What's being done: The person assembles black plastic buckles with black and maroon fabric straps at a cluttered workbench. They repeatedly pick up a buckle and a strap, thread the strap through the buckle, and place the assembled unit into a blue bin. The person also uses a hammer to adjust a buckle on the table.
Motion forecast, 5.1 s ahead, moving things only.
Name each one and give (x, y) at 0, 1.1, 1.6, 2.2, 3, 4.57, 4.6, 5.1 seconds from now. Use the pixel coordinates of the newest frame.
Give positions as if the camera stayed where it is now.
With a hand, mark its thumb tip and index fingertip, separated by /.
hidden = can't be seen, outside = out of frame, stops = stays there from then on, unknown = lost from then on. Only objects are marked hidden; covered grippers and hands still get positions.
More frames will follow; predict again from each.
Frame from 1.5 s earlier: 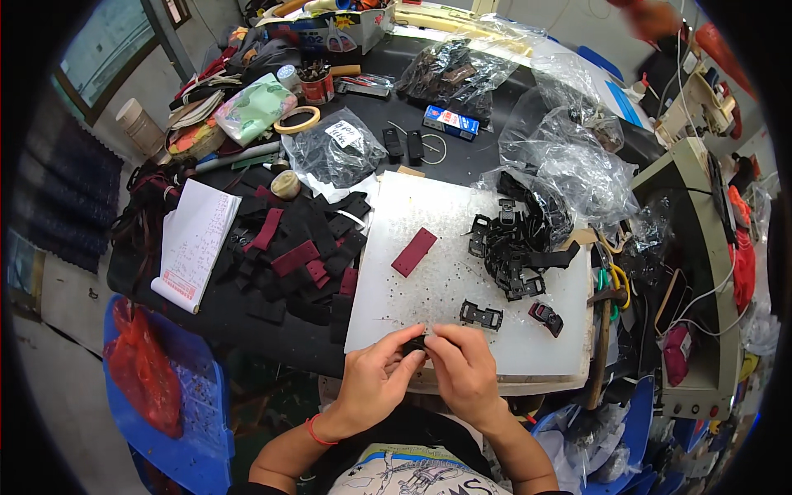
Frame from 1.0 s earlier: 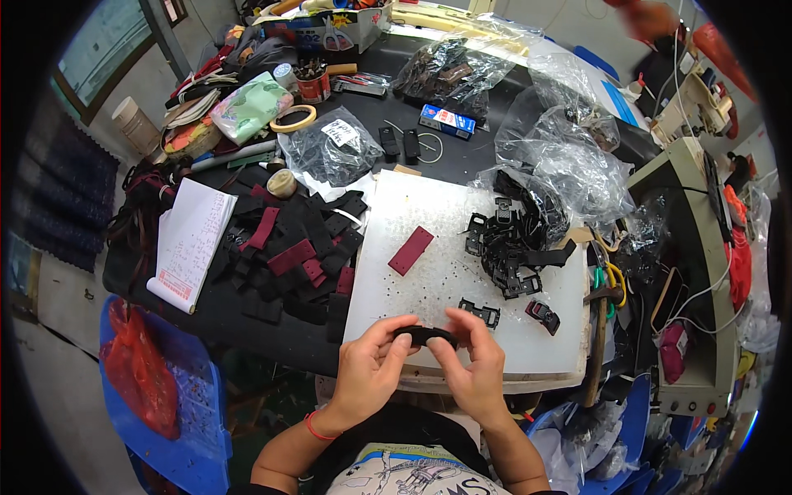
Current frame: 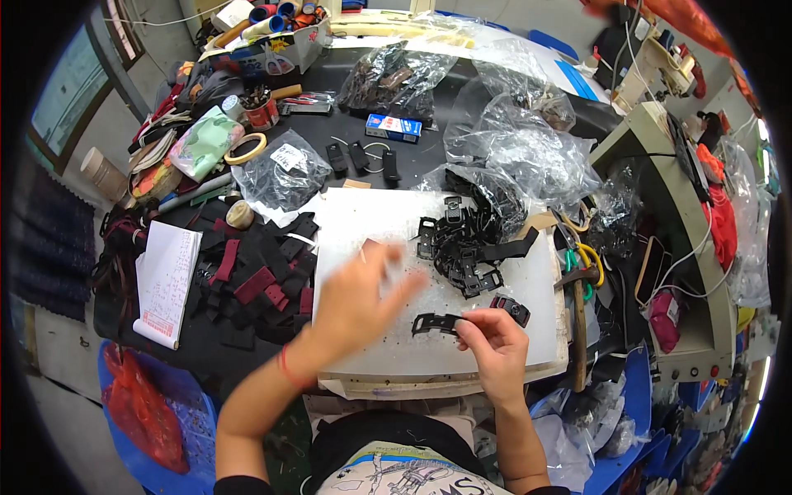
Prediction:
black plastic buckle: (437, 324) (376, 350) (360, 378) (414, 307) (368, 338) (375, 354) (375, 356) (378, 364)
short black fabric strap: hidden hidden hidden (258, 304) (370, 328) (381, 349) (381, 351) (382, 357)
left hand: (414, 269)/(395, 253) (370, 359)/(382, 351) (351, 368)/(367, 375) (254, 308)/(248, 298) (358, 338)/(364, 320) (374, 367)/(364, 327) (370, 366)/(360, 324) (379, 370)/(392, 355)
right hand: (454, 326)/(457, 315) (397, 353)/(390, 336) (383, 385)/(373, 364) (418, 332)/(420, 314) (380, 343)/(383, 329) (391, 359)/(392, 343) (391, 362)/(391, 346) (399, 361)/(389, 346)

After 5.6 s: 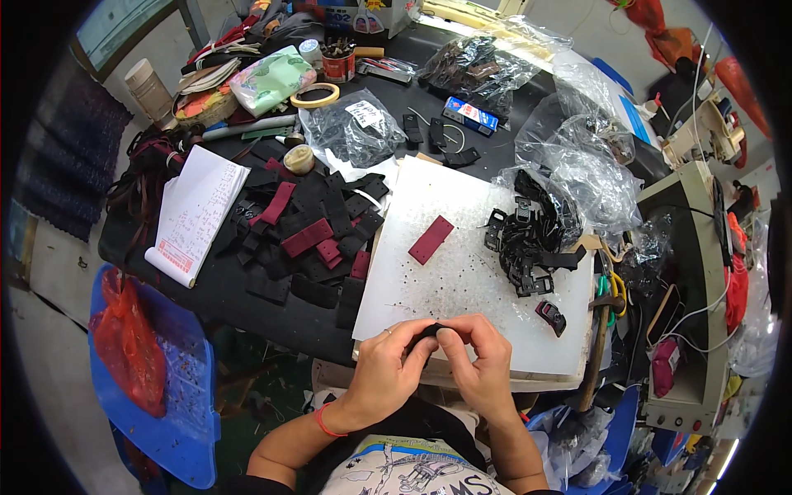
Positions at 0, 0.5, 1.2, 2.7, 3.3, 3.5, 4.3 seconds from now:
black plastic buckle: (428, 335) (432, 334) (420, 346) (412, 337) (413, 346) stops
short black fabric strap: (427, 332) (432, 331) (420, 342) (410, 334) (413, 343) stops
left hand: (432, 341)/(434, 321) (418, 351)/(420, 310) (408, 343)/(417, 320) (405, 344)/(406, 322) (402, 335)/(410, 327) (404, 339)/(412, 331) (404, 354)/(402, 326)
right hand: (445, 333)/(445, 325) (431, 329)/(440, 320) (422, 347)/(434, 336) (420, 337)/(426, 331) (422, 339)/(427, 337) (424, 339)/(427, 340) (420, 336)/(423, 334)

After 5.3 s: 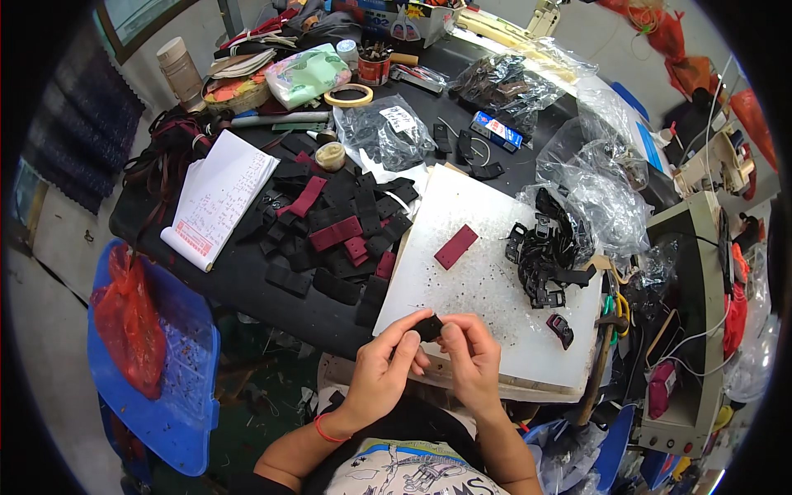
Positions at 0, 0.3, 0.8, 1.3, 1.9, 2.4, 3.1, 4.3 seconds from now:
black plastic buckle: (427, 330) (415, 342) (413, 334) (425, 335) (435, 325) (437, 344) (460, 137) (460, 137)
short black fabric strap: (427, 328) (412, 342) (412, 333) (424, 333) (435, 323) (440, 341) (460, 137) (460, 137)
black plastic buckle: hidden hidden hidden hidden hidden hidden (533, 284) (463, 304)
left hand: (420, 340)/(428, 318) (420, 341)/(425, 315) (412, 341)/(422, 313) (420, 339)/(434, 315) (425, 330)/(429, 313) (434, 346)/(445, 327) (494, 300)/(501, 281) (461, 315)/(469, 317)
right hand: (438, 332)/(439, 324) (434, 334)/(435, 322) (441, 339)/(434, 316) (435, 340)/(444, 330) (450, 330)/(455, 316) (461, 342)/(453, 336) (533, 299)/(542, 283) (461, 341)/(475, 327)

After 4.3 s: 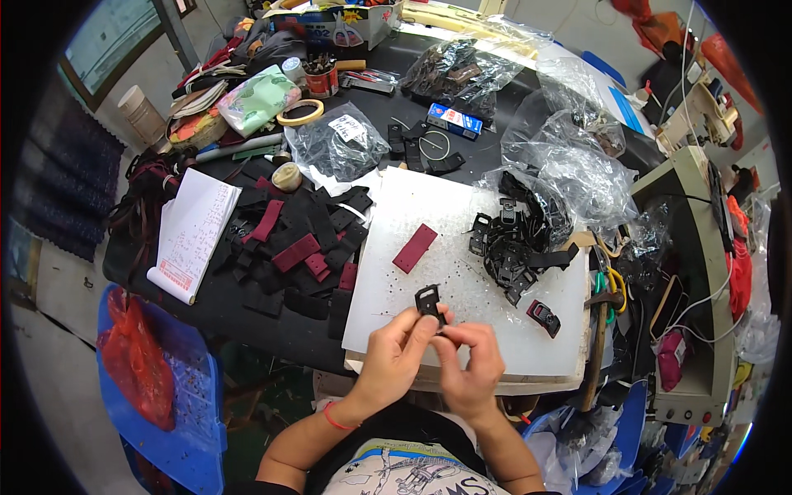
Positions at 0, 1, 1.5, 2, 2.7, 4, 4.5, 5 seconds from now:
black plastic buckle: (429, 306) (443, 325) (445, 320) (444, 315) (440, 338) (436, 338) (423, 325) (418, 342)
maroon fabric strap: (415, 247) (429, 270) (437, 284) (446, 306) (438, 322) (432, 331) (415, 329) (414, 341)
left hand: (427, 317)/(441, 318) (426, 258)/(433, 243) (424, 278)/(431, 266) (429, 315)/(439, 301) (426, 338)/(441, 310) (426, 345)/(432, 337) (416, 338)/(417, 326) (413, 363)/(418, 322)
right hand: (433, 343)/(443, 329) (462, 341)/(471, 329) (447, 333)/(450, 316) (446, 323)/(451, 304) (444, 345)/(453, 329) (437, 327)/(437, 325) (431, 325)/(432, 318) (435, 321)/(437, 318)

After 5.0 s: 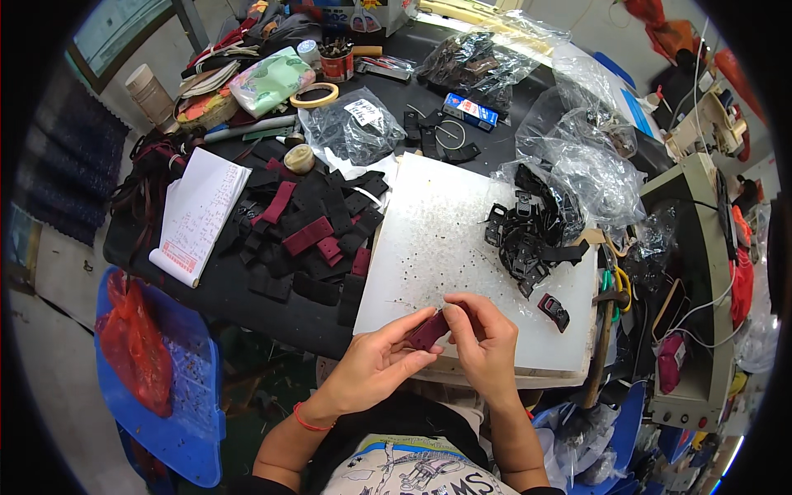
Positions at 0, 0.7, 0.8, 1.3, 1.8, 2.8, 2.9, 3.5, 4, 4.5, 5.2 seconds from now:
black plastic buckle: (431, 332) (432, 318) (444, 318) hidden hidden hidden hidden hidden hidden hidden hidden
maroon fabric strap: (428, 330) (430, 320) (443, 319) (572, 294) (606, 285) stops
pile of black plastic buckles: (530, 234) (530, 234) (530, 234) (530, 234) (530, 224) (485, 243) (480, 234) stops
clear plastic bag: (556, 197) (556, 197) (556, 197) (556, 197) (556, 197) (542, 201) (554, 171) (543, 160) stops
flat black fabric strap: (563, 252) (563, 252) (563, 252) (563, 252) hidden hidden hidden hidden (476, 316) (452, 323) (448, 323)
left hand: (426, 353)/(431, 311) (420, 323)/(430, 307) (431, 320)/(438, 305) (475, 327)/(484, 306) (522, 272)/(533, 242) (474, 308)/(488, 244) (474, 304)/(484, 240) (457, 299)/(473, 255) (456, 305)/(458, 289) (427, 301)/(430, 288) (355, 252)/(336, 206)
right hand: (449, 310)/(450, 308) (448, 318)/(459, 306) (457, 319)/(468, 308) (534, 307)/(551, 283) (547, 270)/(556, 251) (598, 162)/(601, 150) (613, 142)/(612, 137) (506, 295)/(505, 269) (494, 313)/(484, 292) (469, 330)/(474, 314) (602, 335)/(612, 331)

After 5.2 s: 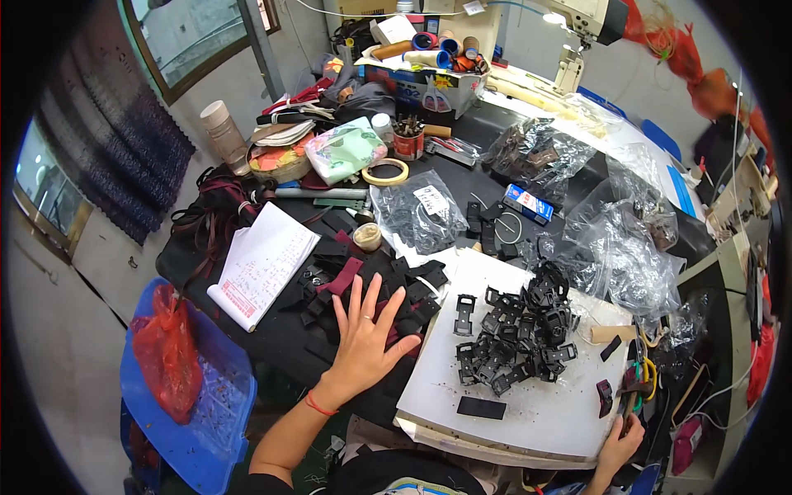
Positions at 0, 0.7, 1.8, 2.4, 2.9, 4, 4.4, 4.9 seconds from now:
pile of black plastic buckles: (517, 334) (517, 334) (517, 334) (517, 334) (510, 333) (533, 349) (530, 350) (525, 349)
bunch of black and maroon straps: (365, 301) (354, 288) (346, 286) (365, 255) (316, 198) (385, 256) (385, 256) (385, 246)
left hand: (406, 331)/(395, 288) (349, 283)/(331, 256) (369, 252)/(384, 232) (364, 267)/(354, 231) (333, 213)/(325, 196) (368, 319)/(357, 286) (430, 314)/(440, 296) (439, 252)/(450, 246)
right hand: (622, 420)/(633, 416) (612, 420)/(627, 413) (617, 418)/(629, 414) (627, 390)/(639, 381) (529, 333)/(537, 311) (538, 313)/(547, 298) (551, 320)/(554, 307) (523, 330)/(524, 301)

